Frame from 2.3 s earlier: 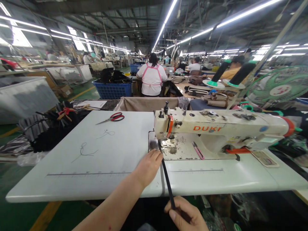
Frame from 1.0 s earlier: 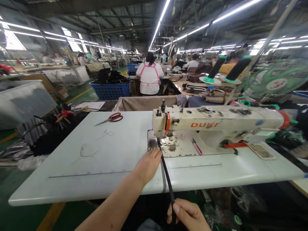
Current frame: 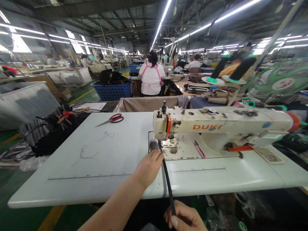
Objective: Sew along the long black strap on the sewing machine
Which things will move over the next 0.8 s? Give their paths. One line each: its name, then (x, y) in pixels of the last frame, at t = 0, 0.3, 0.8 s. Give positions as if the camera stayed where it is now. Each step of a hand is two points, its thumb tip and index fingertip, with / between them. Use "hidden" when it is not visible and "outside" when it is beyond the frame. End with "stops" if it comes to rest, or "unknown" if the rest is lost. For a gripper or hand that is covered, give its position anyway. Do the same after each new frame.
right hand: (170, 218)/(169, 227) (171, 198)/(165, 203) (172, 214)/(167, 230)

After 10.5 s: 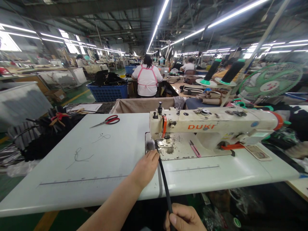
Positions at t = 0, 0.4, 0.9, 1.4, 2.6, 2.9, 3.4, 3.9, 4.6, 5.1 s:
long black strap: (165, 182) (164, 181) (165, 182) (166, 183) (166, 181) (164, 175) (165, 181) stops
right hand: (169, 215)/outside (165, 205)/(163, 211) (168, 207)/(164, 219) (170, 208)/(166, 226) (164, 204)/(166, 211) (163, 186)/(160, 185) (166, 202)/(163, 213) (168, 207)/(165, 224) (165, 224)/(166, 226) (166, 212)/(163, 222)

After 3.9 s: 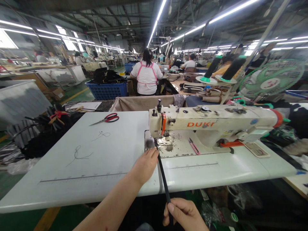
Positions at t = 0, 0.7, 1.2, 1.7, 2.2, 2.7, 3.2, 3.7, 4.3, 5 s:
right hand: (167, 203)/(164, 219) (164, 219)/(165, 221) (165, 207)/(162, 217) (166, 207)/(163, 222) (167, 206)/(165, 222) (167, 216)/(165, 226) (166, 199)/(163, 212) (166, 204)/(163, 217) (167, 201)/(165, 218) (164, 205)/(164, 206)

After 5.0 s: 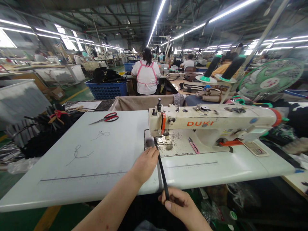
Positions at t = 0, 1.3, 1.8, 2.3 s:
right hand: (164, 204)/(164, 204) (164, 211)/outside (166, 207)/(164, 229) (165, 197)/(162, 202)

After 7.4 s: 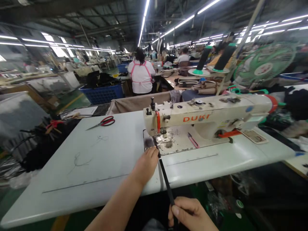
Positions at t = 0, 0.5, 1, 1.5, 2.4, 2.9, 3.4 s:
long black strap: (166, 179) (166, 175) (166, 175) (164, 173) (166, 177) (166, 177) (165, 173)

